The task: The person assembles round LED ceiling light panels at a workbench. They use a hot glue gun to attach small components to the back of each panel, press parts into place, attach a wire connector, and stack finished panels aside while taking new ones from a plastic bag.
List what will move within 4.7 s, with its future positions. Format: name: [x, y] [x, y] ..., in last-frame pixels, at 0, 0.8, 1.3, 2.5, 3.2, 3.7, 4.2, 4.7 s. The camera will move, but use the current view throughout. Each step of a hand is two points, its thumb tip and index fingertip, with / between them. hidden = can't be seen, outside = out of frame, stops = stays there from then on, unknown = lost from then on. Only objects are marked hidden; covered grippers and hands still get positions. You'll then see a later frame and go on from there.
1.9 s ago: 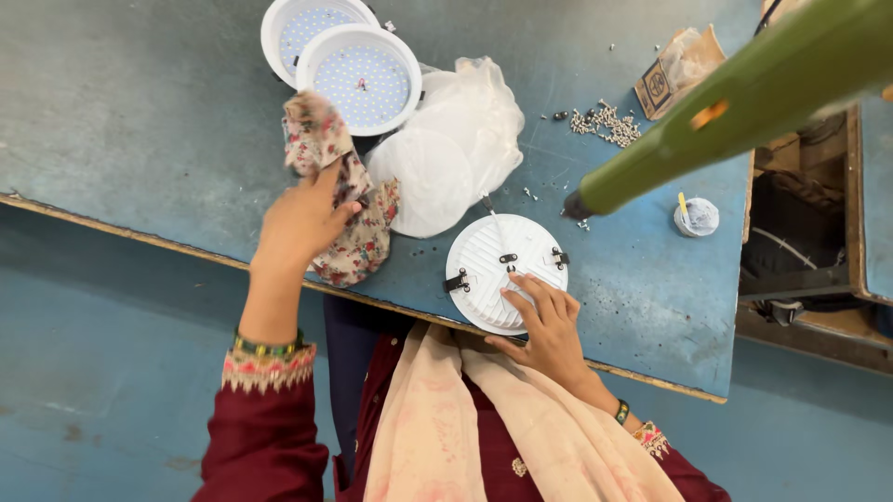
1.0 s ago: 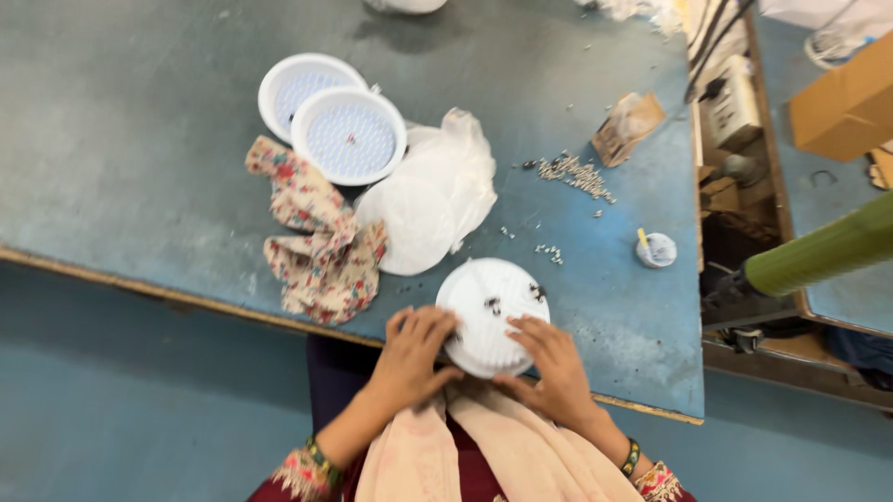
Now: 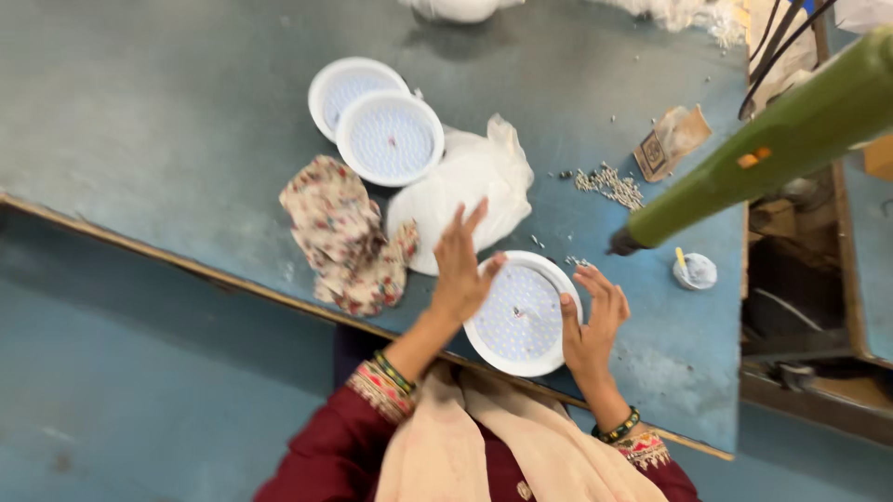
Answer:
round white LED panel housing: [522, 312] [523, 313] [527, 314] [530, 311] [535, 333] [535, 333] [535, 333] [522, 317]
white round diffuser cover: [435, 223] [435, 223] [435, 223] [478, 203] [517, 300] [549, 291] [543, 295] [528, 309]
left hand: [510, 260]/[480, 207] [346, 248]/[351, 245] [471, 203]/[478, 174] [455, 180]/[440, 155] [469, 265]/[470, 258] [497, 297]/[485, 271] [496, 327]/[489, 282] [487, 348]/[482, 306]
right hand: [564, 297]/[581, 278] [576, 317]/[578, 306] [574, 333]/[576, 325] [538, 329]/[542, 312] [545, 365]/[586, 258] [629, 306]/[601, 273] [570, 350]/[595, 272] [555, 370]/[565, 296]

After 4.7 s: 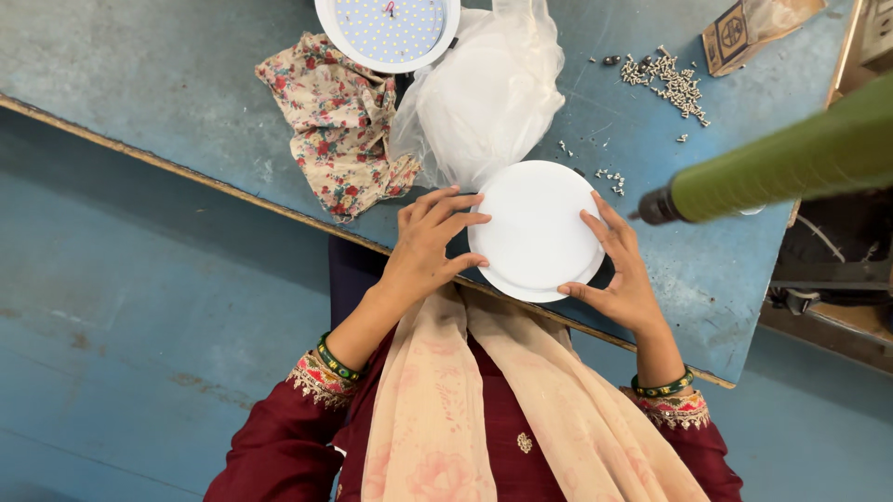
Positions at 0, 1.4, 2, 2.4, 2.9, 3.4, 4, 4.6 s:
round white LED panel housing: [532, 251] [550, 232] [555, 210] [569, 237] [588, 233] [588, 243] [601, 240] [604, 242]
left hand: [486, 266]/[484, 220] [483, 258]/[484, 216] [507, 207]/[487, 163] [501, 241]/[488, 193] [500, 243]/[481, 229] [527, 267]/[531, 204] [565, 270]/[582, 221] [562, 294]/[583, 246]
right hand: [556, 294]/[580, 215] [542, 290]/[574, 224] [570, 235]/[605, 205] [584, 244]/[601, 227] [581, 264]/[602, 235] [578, 268]/[595, 242] [569, 264]/[590, 238] [561, 295]/[592, 254]

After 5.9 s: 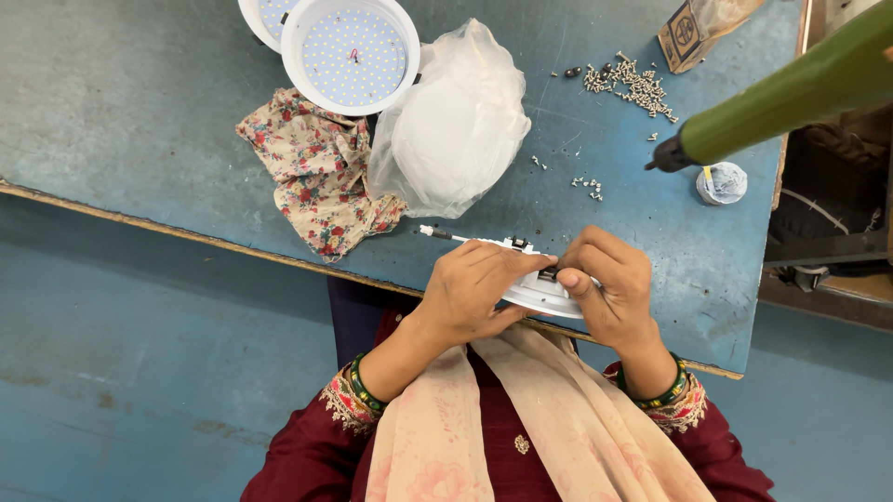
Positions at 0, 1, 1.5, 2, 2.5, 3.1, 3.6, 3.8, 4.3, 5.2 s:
round white LED panel housing: [527, 280] [529, 283] [524, 283] [523, 283] [525, 283] [525, 285] [526, 283] [532, 279] [519, 265] [530, 278]
left hand: [536, 302]/[547, 257] [529, 294]/[552, 259] [536, 305]/[549, 260] [541, 305]/[547, 260] [548, 306]/[548, 261] [552, 309]/[547, 264] [555, 308]/[547, 263] [542, 308]/[534, 256] [521, 284]/[522, 239] [504, 291]/[542, 261]
right hand: [558, 273]/[566, 272] [563, 281]/[570, 274] [559, 282]/[566, 272] [553, 279]/[564, 271] [557, 279]/[564, 270] [558, 283]/[566, 273] [556, 285]/[565, 274] [540, 301]/[560, 268] [552, 280]/[548, 247] [533, 309]/[554, 258]

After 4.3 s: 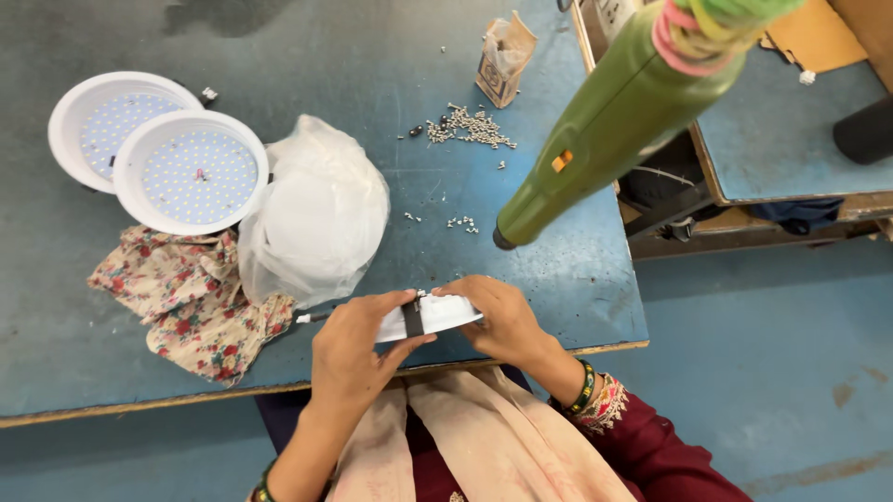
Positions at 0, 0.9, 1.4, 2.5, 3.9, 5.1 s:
round white LED panel housing: [419, 317] [431, 326] [418, 334] [427, 345] [437, 331] [423, 338]
green hanging electric screwdriver: [600, 132] [600, 132] [600, 132] [600, 132] [600, 132] [638, 134]
left hand: [425, 335]/[407, 295] [414, 346]/[433, 308] [406, 350]/[431, 305] [417, 358]/[437, 293] [455, 345]/[465, 270] [391, 365]/[408, 280]
right hand: [459, 316]/[441, 290] [444, 354]/[444, 301] [438, 318]/[457, 318] [498, 243]/[501, 238] [496, 339]/[488, 333] [559, 210]/[582, 137]

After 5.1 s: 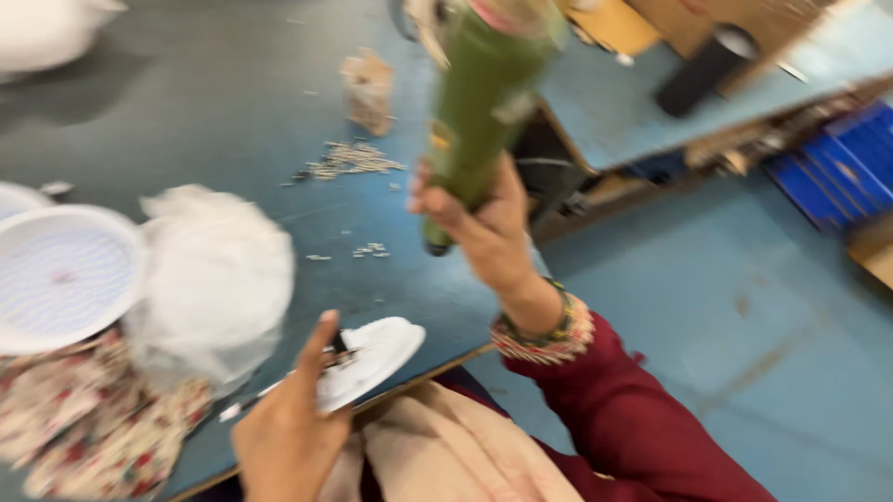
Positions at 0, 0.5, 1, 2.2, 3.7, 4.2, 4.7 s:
round white LED panel housing: [360, 363] [371, 345] [373, 341] [373, 337] [350, 306] [343, 328] [358, 338]
green hanging electric screwdriver: [474, 119] [556, 229] [526, 246] [513, 262] [472, 179] stops
left hand: [335, 401]/[328, 310] [358, 367]/[345, 288] [366, 347]/[355, 276] [385, 345]/[368, 269] [292, 380]/[250, 343] [356, 348]/[334, 300] [361, 360]/[338, 305]
right hand: [438, 201]/[444, 136] [654, 208]/[543, 171] [636, 258]/[530, 211] [623, 282]/[514, 233] [393, 312]/[388, 279] [363, 338]/[352, 310] [358, 369]/[364, 320]

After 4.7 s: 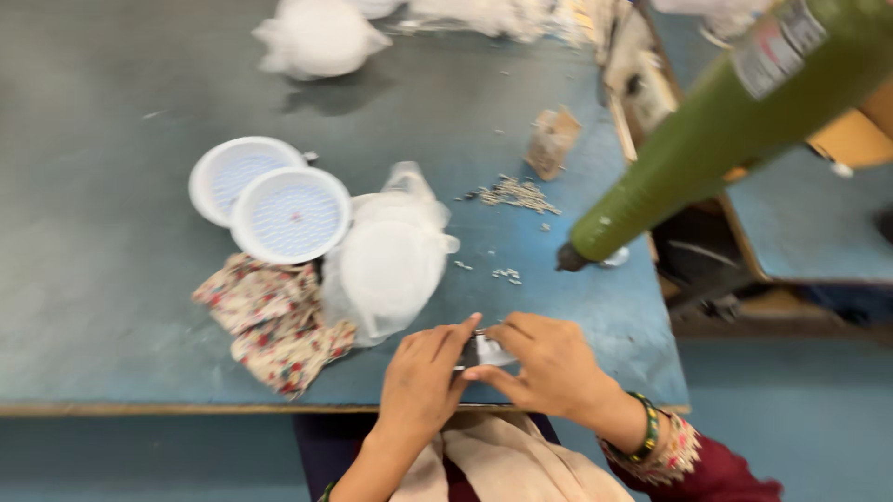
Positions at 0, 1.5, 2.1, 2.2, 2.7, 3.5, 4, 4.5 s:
round white LED panel housing: [477, 349] [471, 370] [472, 369] [472, 367] [475, 359] [479, 352] [472, 356] [466, 360]
left hand: [469, 370]/[471, 313] [472, 405]/[461, 323] [475, 398]/[465, 317] [477, 392]/[468, 315] [471, 373]/[483, 310] [497, 376]/[490, 299] [475, 381]/[472, 296] [455, 387]/[458, 298]
right hand: [471, 376]/[488, 335] [515, 278]/[518, 274] [568, 273]/[566, 271] [667, 277]/[656, 267] [522, 381]/[517, 375] [514, 370]/[512, 362] [490, 366]/[498, 355] [538, 330]/[647, 263]

